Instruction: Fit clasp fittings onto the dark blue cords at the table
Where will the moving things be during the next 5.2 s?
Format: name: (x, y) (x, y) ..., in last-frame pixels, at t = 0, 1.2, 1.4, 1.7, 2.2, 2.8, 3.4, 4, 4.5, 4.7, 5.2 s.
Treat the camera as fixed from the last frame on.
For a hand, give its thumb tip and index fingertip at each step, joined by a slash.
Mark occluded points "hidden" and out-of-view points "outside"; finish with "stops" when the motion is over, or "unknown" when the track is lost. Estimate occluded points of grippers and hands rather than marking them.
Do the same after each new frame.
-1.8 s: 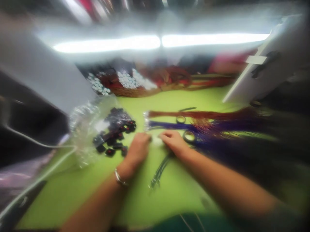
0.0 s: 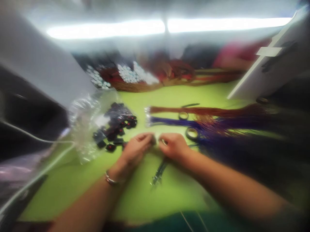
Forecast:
left hand: (153, 137)/(154, 134) (156, 144)/(157, 137) (156, 144)/(157, 137) (155, 143)/(156, 136) (153, 140)/(151, 127) (154, 139)/(155, 132) (155, 141)/(155, 134) (157, 141)/(157, 135) (158, 142)/(158, 136) (157, 141)/(157, 134) (154, 139)/(154, 133)
right hand: (161, 142)/(161, 145) (161, 128)/(159, 128) (158, 123)/(158, 124) (159, 119)/(159, 122) (161, 129)/(160, 132) (162, 136)/(162, 140) (162, 138)/(163, 142) (162, 139)/(164, 142) (162, 139)/(162, 142) (162, 138)/(161, 141) (164, 110)/(164, 110)

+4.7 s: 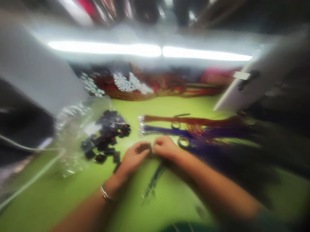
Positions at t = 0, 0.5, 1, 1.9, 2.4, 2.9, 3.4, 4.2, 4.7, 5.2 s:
left hand: (150, 150)/(150, 143) (148, 148)/(148, 142) (147, 148)/(148, 141) (149, 147)/(149, 140) (150, 149)/(151, 142) (149, 148)/(150, 142) (152, 151)/(153, 146) (160, 172)/(167, 157) (118, 140)/(117, 145) (124, 164)/(124, 161)
right hand: (156, 147)/(155, 150) (158, 119)/(158, 119) (163, 112)/(162, 114) (159, 141)/(157, 144) (158, 143)/(158, 146) (158, 143)/(157, 147) (157, 146)/(157, 150) (225, 141)/(227, 141) (182, 157)/(178, 157) (151, 162)/(151, 165)

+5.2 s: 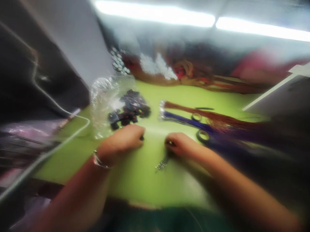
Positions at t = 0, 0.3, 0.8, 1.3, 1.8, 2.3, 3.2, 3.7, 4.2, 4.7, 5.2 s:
small black plastic fitting: hidden hidden (158, 123) (164, 130) (167, 132) (166, 132) (168, 137) (166, 137) (167, 138) (167, 137) (166, 134)
left hand: (142, 143)/(142, 140) (148, 124)/(151, 117) (159, 124)/(161, 120) (166, 130)/(168, 125) (169, 133)/(171, 128) (169, 136)/(169, 129) (170, 140)/(170, 136) (169, 142)/(169, 137) (168, 142)/(170, 139) (169, 143)/(170, 139) (168, 138)/(169, 132)
right hand: (168, 146)/(167, 149) (166, 153)/(165, 153) (170, 136)/(171, 138) (176, 133)/(175, 137) (173, 135)/(174, 139) (174, 136)/(175, 140) (174, 137)/(173, 140) (170, 119)/(170, 122) (169, 120)/(168, 121) (167, 120)/(166, 121) (172, 115)/(170, 117)

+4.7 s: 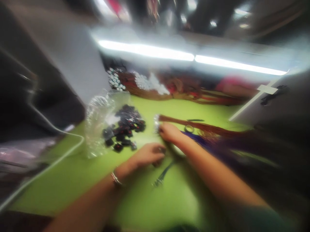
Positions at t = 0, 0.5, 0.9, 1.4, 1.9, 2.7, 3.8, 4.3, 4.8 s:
small black plastic fitting: (163, 150) (162, 146) (161, 145) (161, 144) (160, 144) (159, 145) (158, 141) stops
left hand: (164, 156)/(166, 151) (164, 151)/(164, 144) (163, 146)/(163, 139) (163, 146)/(162, 139) (163, 147)/(162, 141) (163, 149)/(163, 144) (162, 144)/(160, 139) stops
right hand: (162, 132)/(161, 133) (166, 127)/(165, 129) (168, 143)/(168, 147) (166, 145)/(168, 149) (166, 146)/(167, 150) (166, 149)/(167, 153) (171, 125)/(168, 126) (178, 118)/(178, 120) (176, 118)/(175, 120)

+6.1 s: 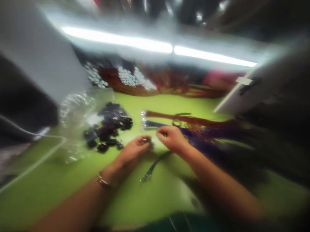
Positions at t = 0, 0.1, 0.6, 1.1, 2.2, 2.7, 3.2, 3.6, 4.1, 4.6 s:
small black plastic fitting: (120, 145) (120, 145) (120, 145) (120, 145) (120, 145) (120, 145) (120, 145) (127, 142) (133, 133) (144, 139)
left hand: (152, 144)/(151, 137) (151, 144)/(151, 137) (151, 144)/(151, 138) (153, 148)/(153, 141) (153, 146)/(152, 135) (160, 167)/(168, 159) (122, 140)/(118, 140) (127, 144)/(127, 144) (138, 137)/(139, 130) (146, 141)/(147, 135)
right hand: (159, 134)/(156, 137) (157, 139)/(154, 142) (156, 140)/(155, 142) (157, 142)/(157, 147) (164, 136)/(162, 139) (233, 144)/(231, 144) (188, 151)/(182, 150) (154, 166)/(152, 168) (151, 142)/(150, 144) (153, 141)/(155, 147)

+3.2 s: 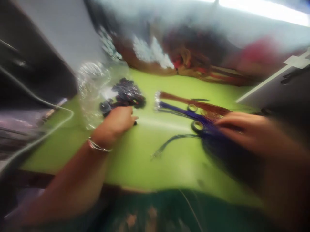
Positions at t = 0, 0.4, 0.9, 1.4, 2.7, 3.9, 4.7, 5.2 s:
small black plastic fitting: (134, 122) (141, 120) (148, 111) (159, 118) (159, 119) (160, 126) (160, 123) (157, 118)
left hand: (136, 117)/(132, 117) (141, 122)/(140, 122) (153, 115)/(153, 109) (160, 121)/(161, 115) (161, 122)/(160, 118) (162, 130)/(163, 127) (162, 127)/(162, 123) (161, 121)/(160, 117)
right hand: (207, 136)/(201, 135) (166, 146)/(164, 147) (165, 123)/(164, 125) (168, 123)/(168, 128) (167, 123)/(166, 125) (164, 107)/(164, 110) (168, 109)/(166, 111) (166, 115)/(163, 119)

